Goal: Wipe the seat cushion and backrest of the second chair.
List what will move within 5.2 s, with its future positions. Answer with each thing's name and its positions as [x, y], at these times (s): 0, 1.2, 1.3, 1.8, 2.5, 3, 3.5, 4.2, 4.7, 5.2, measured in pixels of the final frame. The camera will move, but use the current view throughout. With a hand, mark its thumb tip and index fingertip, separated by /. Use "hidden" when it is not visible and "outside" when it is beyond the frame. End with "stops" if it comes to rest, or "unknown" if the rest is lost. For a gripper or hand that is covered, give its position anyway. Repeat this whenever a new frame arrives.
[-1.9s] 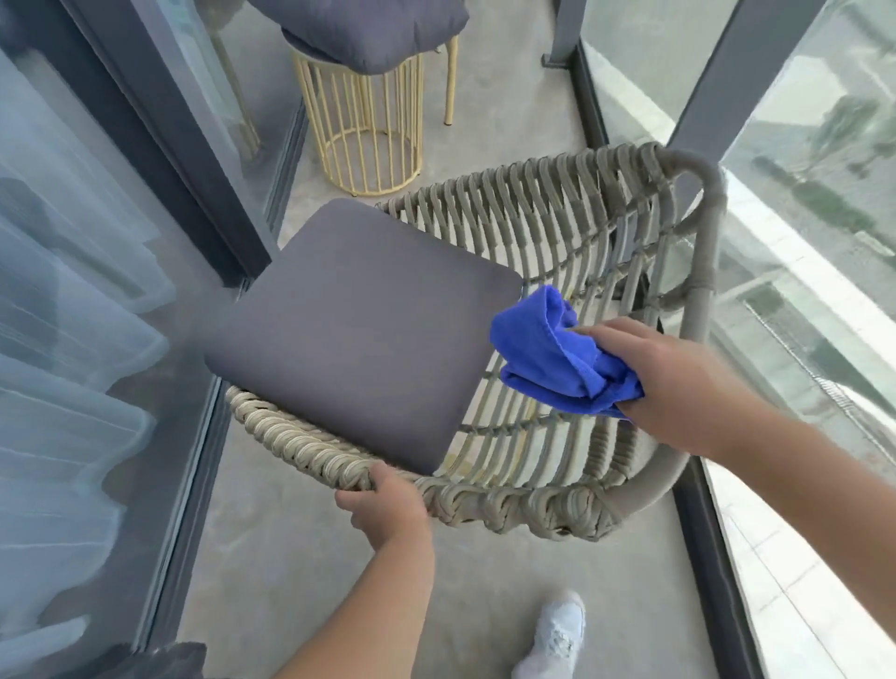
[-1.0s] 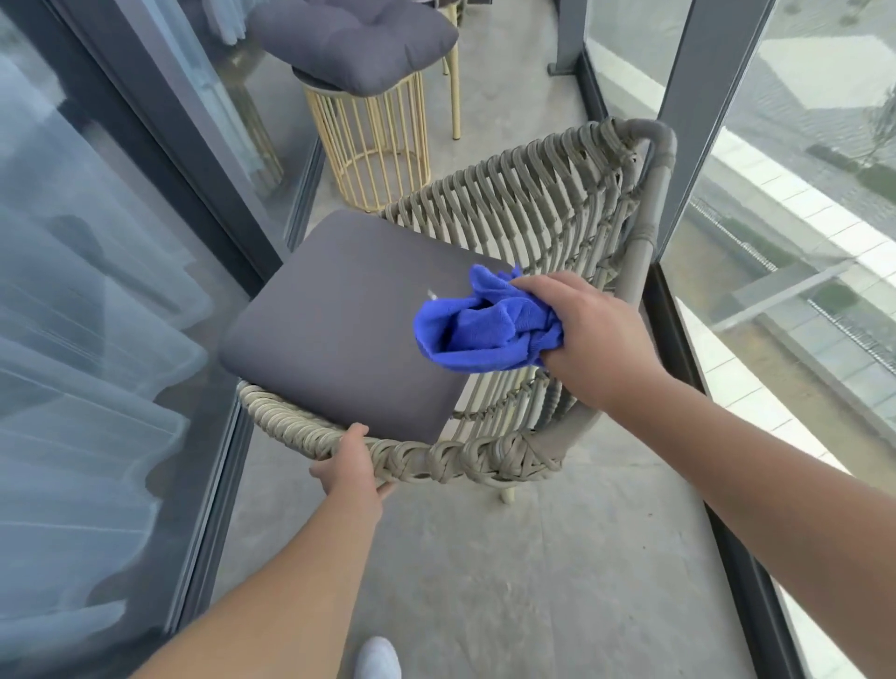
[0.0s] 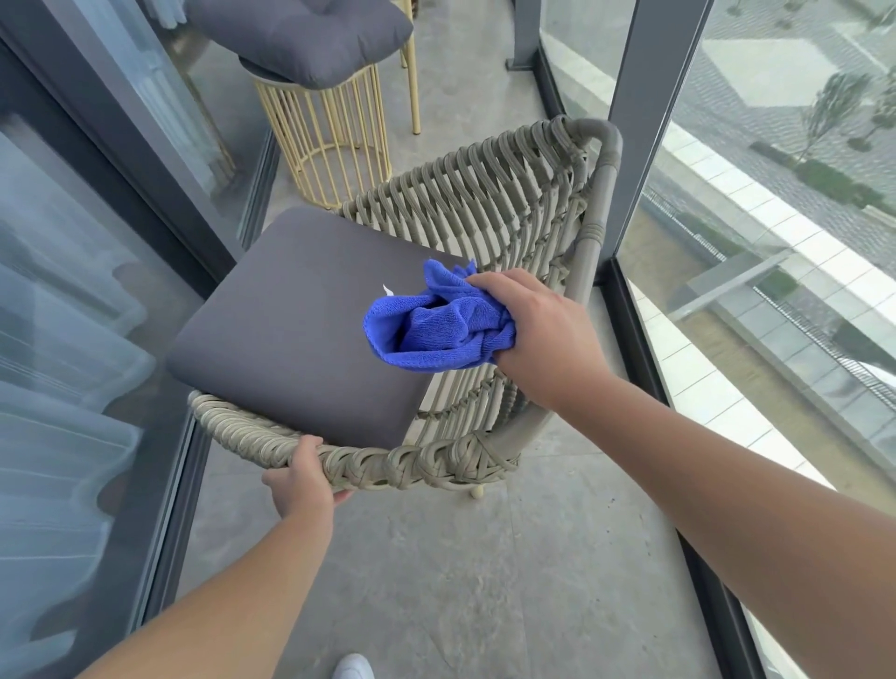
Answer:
blue cleaning cloth: [440, 321] [426, 370] [427, 370] [532, 307] [548, 295] [548, 290] [554, 295] [659, 399] [622, 387] [642, 371]
wicker chair with flat gray seat cushion: [410, 319] [399, 319] [396, 321] [436, 301] [452, 365] [433, 401] [430, 411] [434, 396] [441, 386] [467, 387]
left hand: [320, 439]/[301, 459] [312, 429]/[308, 429] [312, 435]/[314, 461] [427, 389]/[414, 423] [449, 377]/[412, 409] [448, 375]/[429, 398] [533, 374]/[487, 398] [514, 373]/[484, 396] [508, 360]/[486, 396] [515, 376]/[495, 389]
right hand: [493, 334]/[465, 282] [468, 383]/[452, 331] [470, 379]/[455, 330] [569, 304]/[547, 260] [595, 281]/[568, 273] [593, 287]/[581, 270] [614, 295]/[587, 278] [707, 451]/[723, 422] [577, 409]/[643, 353] [566, 368]/[667, 350]

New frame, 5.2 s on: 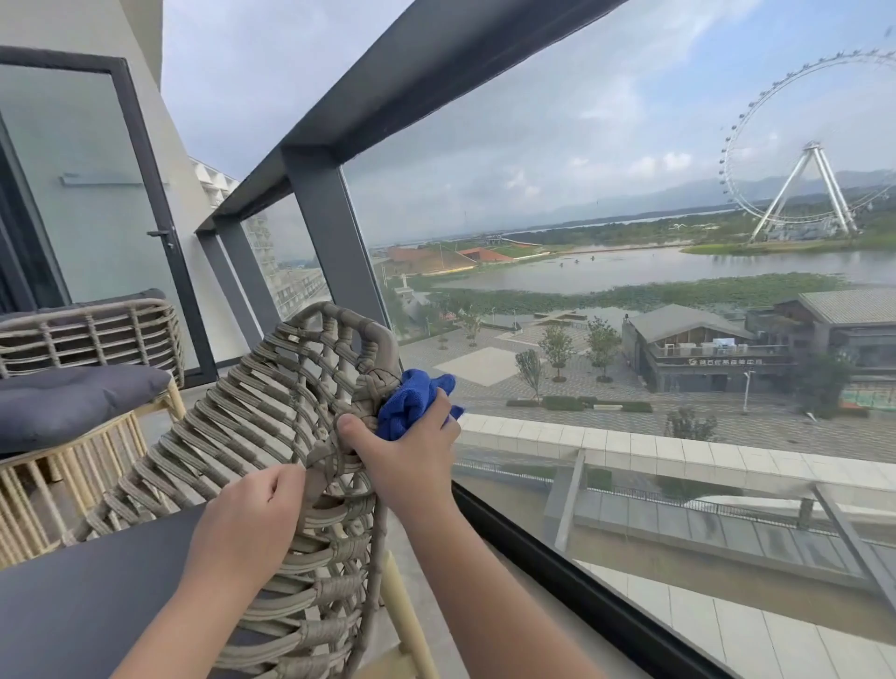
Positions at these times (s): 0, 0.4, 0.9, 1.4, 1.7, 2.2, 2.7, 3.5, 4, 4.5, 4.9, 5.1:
blue cleaning cloth: [416, 400] [434, 383] [442, 366] [440, 365] [441, 364] [438, 364] [436, 362] [428, 368] [428, 389] [432, 389] [417, 433] [415, 431]
wicker chair with flat gray seat cushion: [238, 521] [271, 485] [317, 454] [313, 455] [302, 457] [290, 472] [263, 491] [245, 487] [257, 474] [269, 468] [261, 472] [261, 469]
left hand: [293, 466]/[283, 512] [325, 438]/[324, 471] [359, 408]/[361, 443] [353, 412]/[367, 439] [355, 412]/[367, 441] [355, 410]/[363, 443] [359, 411]/[371, 431] [372, 421]/[366, 440] [375, 421]/[358, 448] [371, 414]/[366, 447] [365, 417]/[361, 446] [365, 418]/[358, 448]
right hand: [338, 419]/[431, 387] [364, 386]/[448, 372] [373, 371]/[448, 357] [377, 369]/[449, 356] [379, 371]/[450, 356] [380, 374]/[450, 356] [373, 370]/[438, 357] [405, 355]/[418, 348] [419, 380]/[425, 366] [419, 388]/[433, 361] [405, 420]/[429, 396] [393, 415]/[423, 387]

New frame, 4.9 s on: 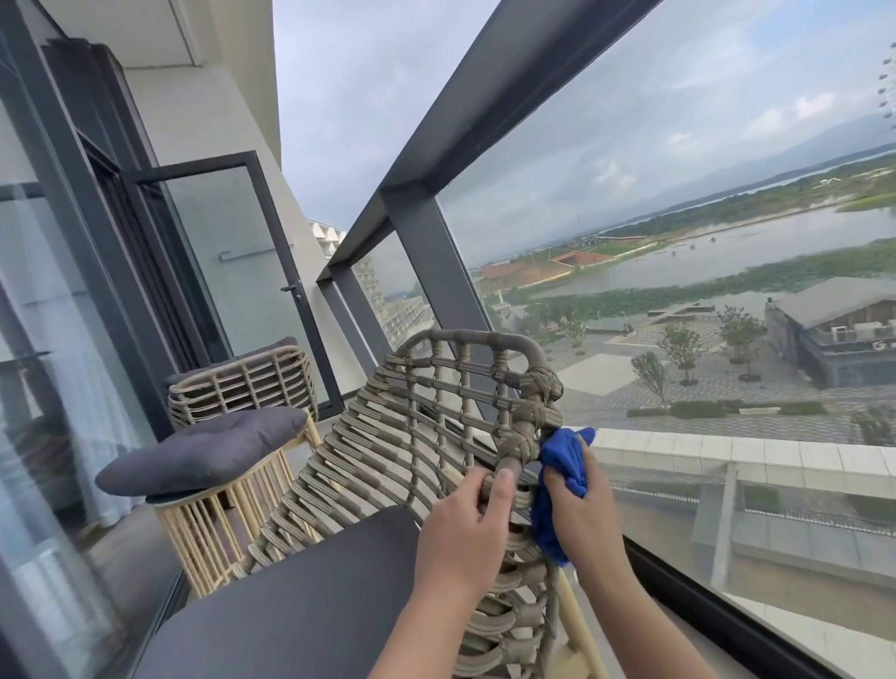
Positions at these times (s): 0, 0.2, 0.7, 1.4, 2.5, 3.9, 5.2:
blue cleaning cloth: [560, 479] [560, 478] [568, 466] [561, 446] [561, 514] [558, 551] [562, 561]
wicker chair with flat gray seat cushion: [399, 535] [398, 531] [410, 522] [408, 515] [385, 545] [413, 660] outside
left hand: [503, 467]/[500, 501] [503, 469]/[498, 502] [507, 465]/[514, 498] [506, 467]/[508, 497] [503, 463]/[499, 509] [477, 589]/[444, 567] [468, 649]/[428, 587]
right hand: [545, 464]/[567, 432] [532, 461]/[561, 424] [535, 484]/[569, 423] [523, 456]/[570, 406] [546, 488]/[553, 474] [542, 533]/[554, 526] [541, 551]/[555, 540]

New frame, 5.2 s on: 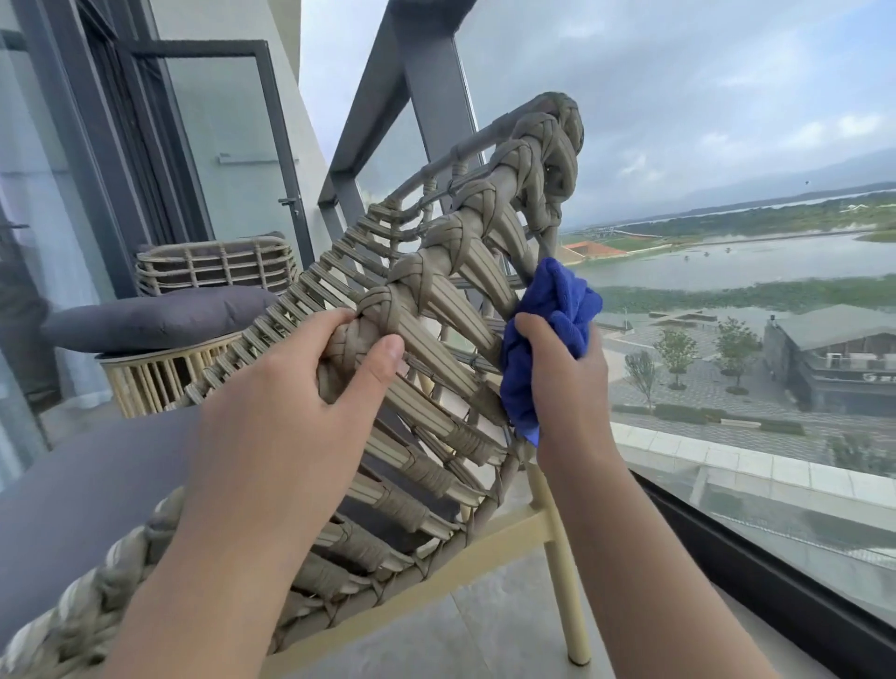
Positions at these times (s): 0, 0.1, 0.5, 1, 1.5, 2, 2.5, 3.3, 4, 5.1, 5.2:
blue cleaning cloth: [549, 333] [549, 332] [528, 270] [552, 338] [527, 257] [564, 282] [550, 333] [573, 323] [479, 311] [528, 361] [527, 355]
wicker chair with flat gray seat cushion: [343, 413] [345, 411] [334, 395] [336, 383] [337, 391] [338, 392] [335, 394] [341, 398] [351, 405] [306, 414] [305, 410]
left hand: [400, 334]/[361, 297] [399, 339]/[364, 296] [408, 326]/[371, 300] [397, 336]/[371, 302] [398, 331]/[370, 303] [404, 330]/[372, 298] [398, 331]/[368, 298] [398, 335]/[368, 302] [389, 329]/[369, 322] [340, 357]/[336, 411] [322, 370]/[318, 432]
right hand: [523, 318]/[544, 306] [526, 315]/[542, 305] [473, 273]/[504, 234] [545, 310]/[556, 309] [466, 261]/[509, 216] [546, 285]/[569, 254] [525, 326]/[538, 308] [552, 335]/[590, 299] [399, 352]/[465, 269] [482, 389]/[531, 366] [483, 383]/[524, 361]

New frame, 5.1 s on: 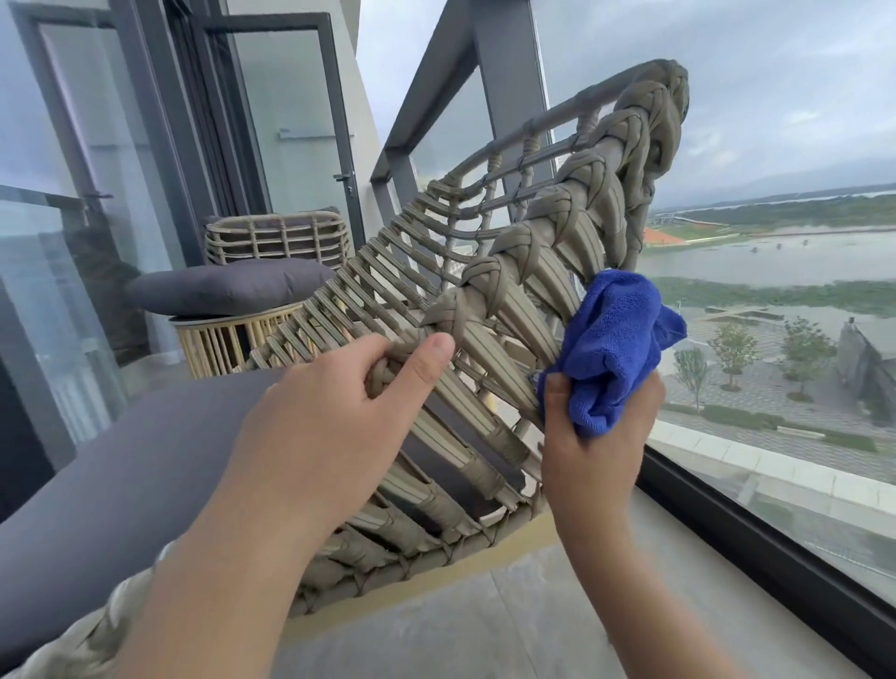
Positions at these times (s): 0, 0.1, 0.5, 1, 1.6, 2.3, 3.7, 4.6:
blue cleaning cloth: [610, 347] [608, 341] [621, 419] [611, 379] [598, 282] [592, 402] [584, 425] [565, 361]
left hand: [436, 329]/[414, 385] [415, 342]/[395, 404] [405, 389]/[374, 453] [414, 392]/[370, 460] [414, 392]/[365, 460] [408, 393]/[366, 460] [408, 391]/[358, 459] [405, 390]/[358, 458]
right hand: [560, 373]/[610, 353] [559, 367]/[601, 347] [592, 414]/[610, 409] [580, 375]/[602, 340] [537, 310]/[590, 247] [561, 410]/[598, 374] [558, 433]/[568, 413] [495, 364]/[567, 320]

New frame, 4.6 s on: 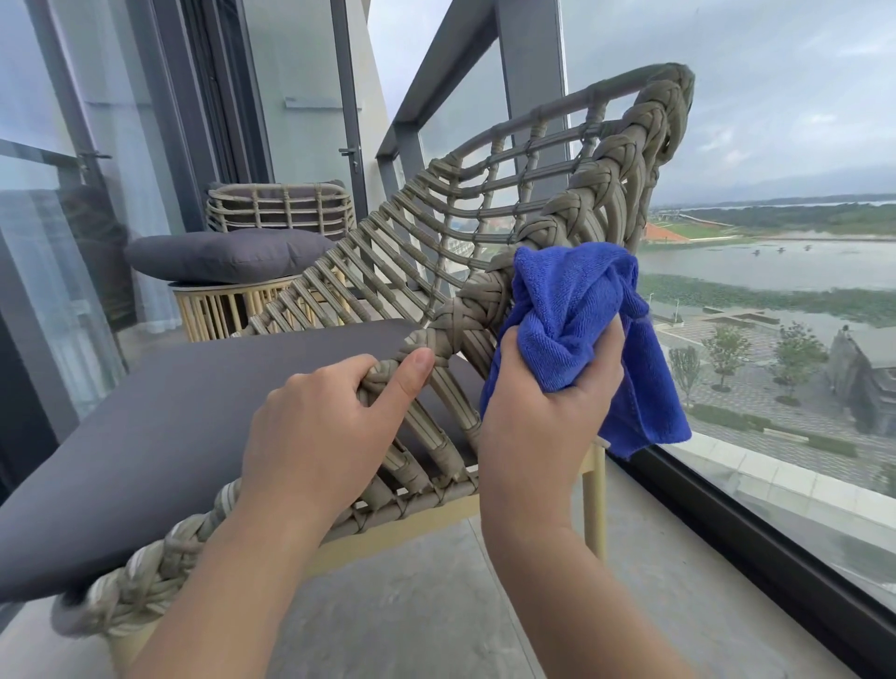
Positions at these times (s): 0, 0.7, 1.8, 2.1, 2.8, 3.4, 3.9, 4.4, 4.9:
blue cleaning cloth: [581, 329] [567, 427] [562, 357] [567, 354] [611, 330] [615, 403] [619, 386] [637, 348] [583, 429]
left hand: [421, 347]/[368, 416] [422, 350]/[368, 419] [422, 346]/[366, 415] [410, 371]/[350, 429] [515, 363]/[439, 435] [522, 387]/[472, 422] [519, 381]/[462, 415] [520, 380]/[470, 432] [520, 382]/[467, 418]
right hand: [512, 327]/[585, 290] [525, 426]/[544, 422] [460, 363]/[560, 324] [470, 358]/[571, 317] [542, 342]/[595, 311] [591, 407]/[599, 405] [570, 372]/[606, 343] [569, 350]/[622, 311] [567, 436]/[577, 422]

